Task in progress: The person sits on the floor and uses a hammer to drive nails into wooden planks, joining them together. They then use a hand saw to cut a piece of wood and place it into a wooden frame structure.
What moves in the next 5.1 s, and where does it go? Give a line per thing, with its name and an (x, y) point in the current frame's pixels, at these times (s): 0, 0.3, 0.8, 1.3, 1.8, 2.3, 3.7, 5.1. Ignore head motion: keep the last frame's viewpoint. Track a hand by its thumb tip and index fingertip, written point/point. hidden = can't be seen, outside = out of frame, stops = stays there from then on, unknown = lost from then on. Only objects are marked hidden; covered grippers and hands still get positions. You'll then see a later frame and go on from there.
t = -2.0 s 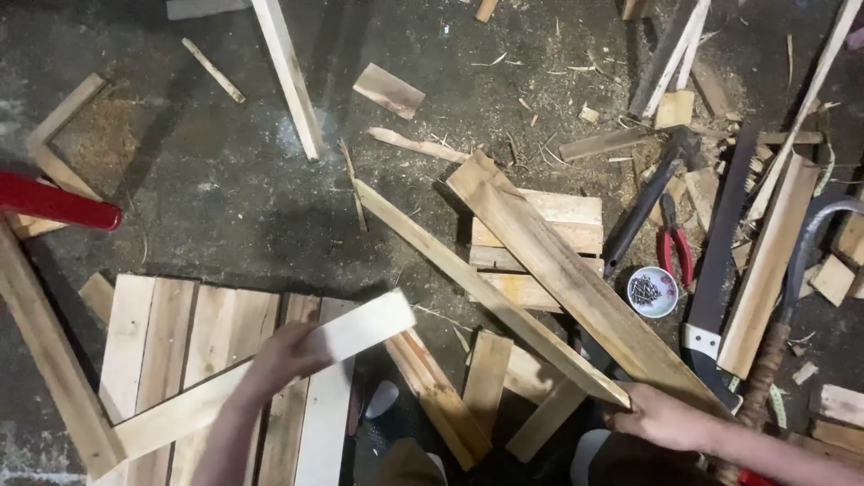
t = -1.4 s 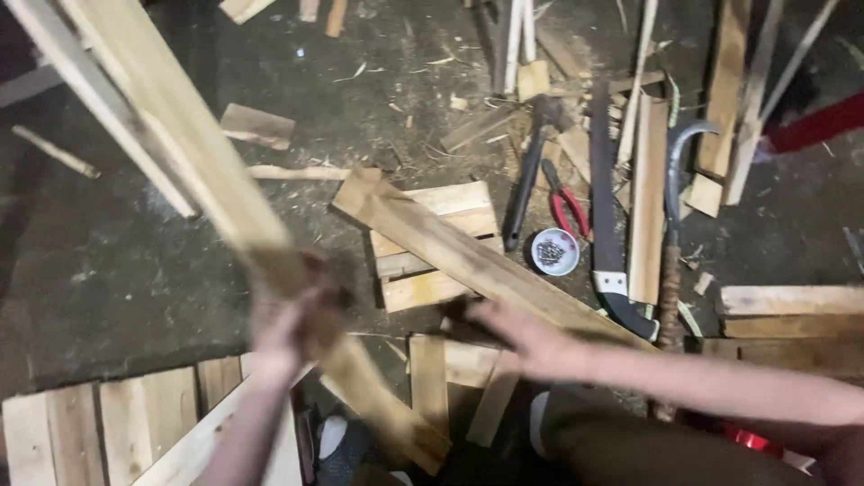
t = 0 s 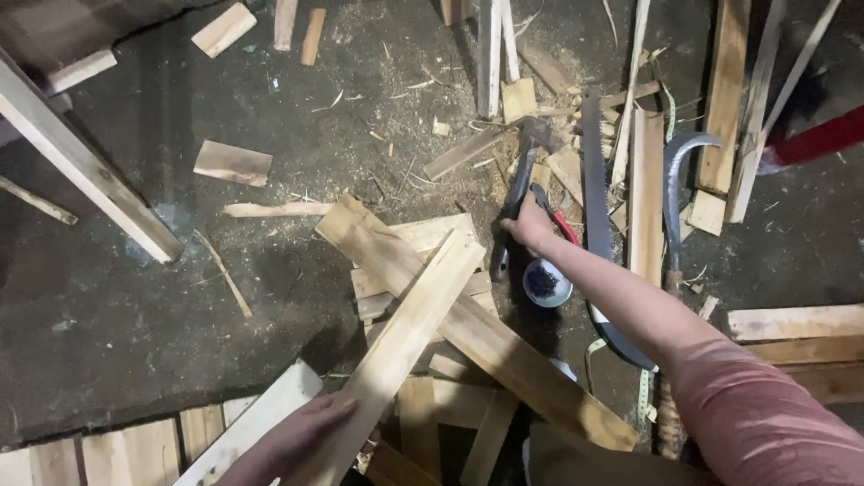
light wooden plank: (391, 358) (392, 361) (383, 364) (386, 368) (384, 360) (378, 338) (382, 369) (387, 385)
claw hammer with dark handle: (516, 196) (559, 198) (561, 268) (525, 257) (518, 255) (530, 220) (474, 211) (478, 249)
left hand: (351, 402)/(369, 408) (357, 410)/(373, 411) (355, 406)/(372, 408) (359, 412)/(370, 401) (356, 423)/(364, 400) (346, 403)/(348, 367) (370, 424)/(377, 432) (364, 467)/(383, 457)
right hand: (506, 224)/(524, 200) (554, 205)/(557, 201) (565, 280)/(553, 254) (547, 271)/(546, 227) (558, 269)/(534, 228) (603, 227)/(554, 187) (461, 203)/(470, 210) (473, 248)/(491, 242)

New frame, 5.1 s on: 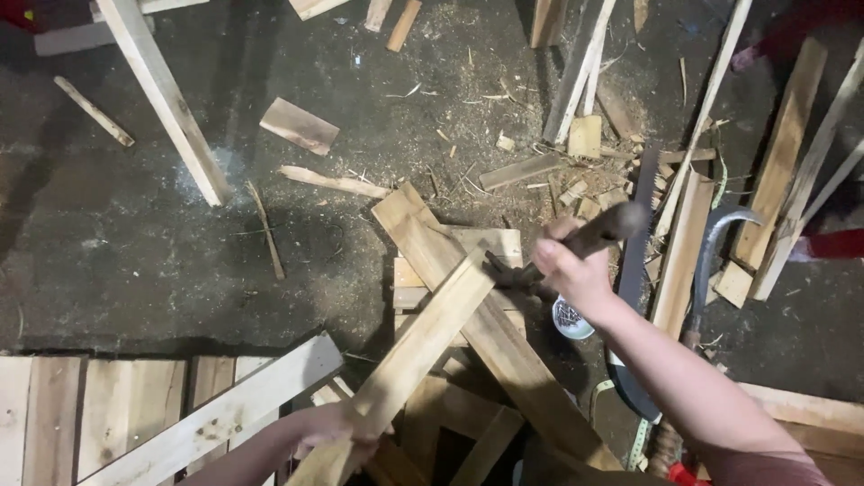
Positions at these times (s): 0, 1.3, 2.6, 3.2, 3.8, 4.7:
light wooden plank: (402, 367) (384, 341) (404, 333) stops
claw hammer with dark handle: (567, 248) (719, 288) (683, 411) (631, 397) (665, 379) (685, 358)
left hand: (368, 441)/(384, 436) (368, 395)/(354, 394) (551, 353)/(551, 333) (586, 320)/(579, 312) (559, 310)/(558, 286) (419, 352)/(428, 330)
right hand: (540, 249)/(557, 248) (685, 271)/(692, 279) (625, 391)/(625, 396) (593, 378)/(601, 400) (621, 365)/(625, 373) (709, 328)/(715, 332)

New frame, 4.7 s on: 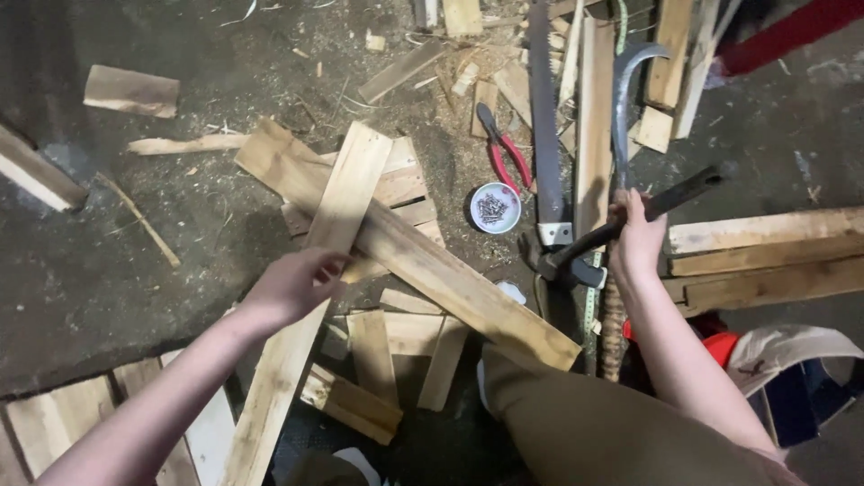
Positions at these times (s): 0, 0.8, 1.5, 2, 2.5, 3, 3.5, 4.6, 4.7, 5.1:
light wooden plank: (300, 311) (300, 311) (307, 303) (306, 303) (306, 305) (269, 264) (223, 257) (252, 277) (279, 285) (232, 298)
wide brown plank with a broken end: (405, 254) (405, 254) (405, 254) (405, 254) (405, 254) (405, 254) (405, 254) (405, 254) (401, 253) (299, 264)
small slatted wooden panel: (365, 209) (365, 209) (365, 209) (365, 209) (365, 209) (365, 209) (365, 209) (365, 209) (365, 209) (277, 224)
left hand: (337, 287)/(345, 264) (304, 294)/(306, 268) (298, 285)/(295, 263) (298, 292)/(293, 258) (319, 296)/(304, 281) (277, 258)/(267, 265) (236, 248)/(226, 255) (265, 253)/(261, 273) (282, 273)/(280, 276) (233, 280)/(233, 290)
right hand: (633, 191)/(640, 194) (509, 259)/(508, 259) (518, 262)/(516, 258) (506, 269)/(506, 263) (511, 220)/(515, 214) (492, 247)/(486, 241) (487, 238)/(487, 242) (440, 232)/(445, 217) (434, 232)/(437, 219) (375, 297)/(369, 242)

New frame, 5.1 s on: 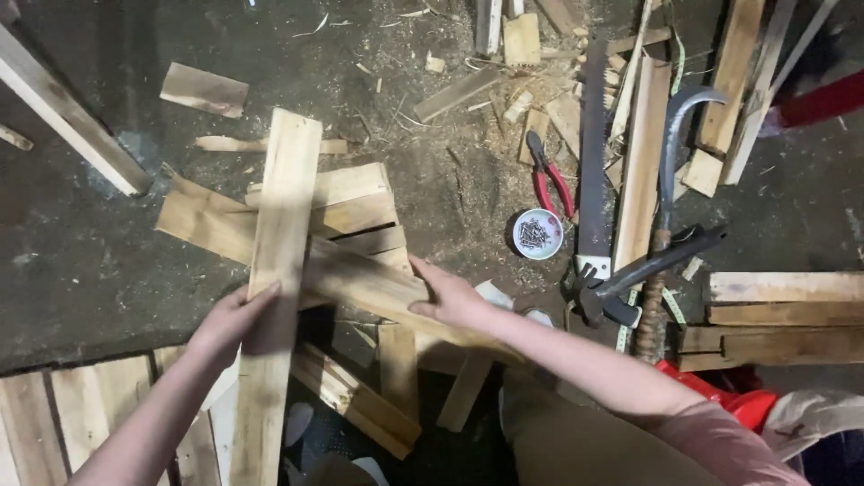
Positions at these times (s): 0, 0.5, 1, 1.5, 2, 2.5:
light wooden plank: (274, 304) (274, 300) (277, 293) (280, 289) (279, 287) (315, 297)
wide brown plank with a broken end: (344, 277) (407, 265) (425, 271) (425, 271) (425, 271) (455, 268)
red-handled pliers: (547, 173) (547, 173) (546, 170) (573, 162) (590, 172) (590, 172)
small slatted wooden panel: (328, 236) (333, 233) (333, 233) (333, 233) (333, 233) (378, 227)
left hand: (278, 287)/(274, 296) (282, 282)/(272, 295) (281, 285)/(257, 288) (284, 283)/(270, 290) (283, 263)/(275, 275) (320, 277)/(315, 285)
right hand: (412, 314)/(409, 258) (479, 302)/(478, 298) (562, 203)/(570, 201) (559, 178)/(577, 183) (511, 177)/(523, 162) (444, 252)/(446, 198)

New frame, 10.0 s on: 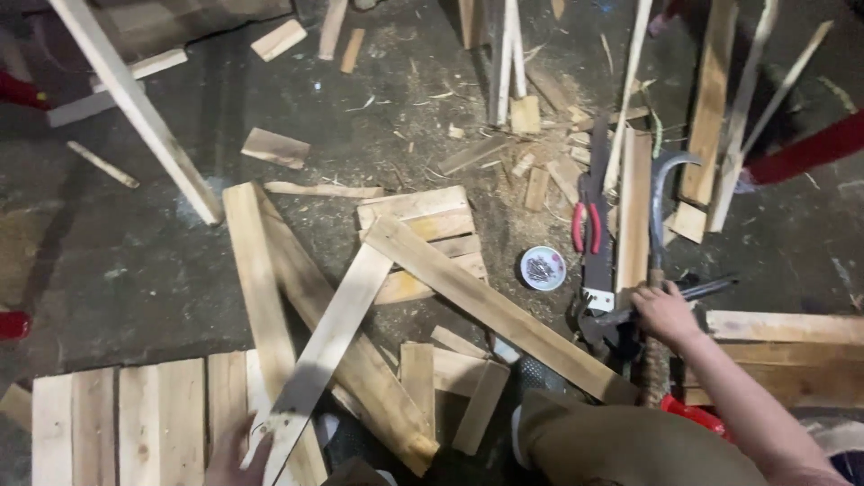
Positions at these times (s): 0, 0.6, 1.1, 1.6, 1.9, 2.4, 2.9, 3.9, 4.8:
claw hammer with dark handle: (655, 302) (577, 276) (412, 232) (339, 206) (347, 187) (289, 178) (239, 183) (314, 169) (233, 177)
left hand: (276, 432)/(256, 408) (325, 390)/(302, 349) (334, 396)/(307, 350) (337, 398)/(309, 355) (339, 399)/(310, 356) (342, 397)/(311, 355) (345, 399)/(314, 358) (340, 398)/(318, 369) (344, 407)/(321, 373)
right hand: (636, 315)/(636, 299) (587, 299)/(590, 288) (419, 227)/(419, 244) (400, 199)/(376, 206) (389, 205)/(395, 200) (326, 184)/(339, 192) (267, 188)/(279, 183) (365, 168)/(372, 164) (271, 179)/(274, 172)

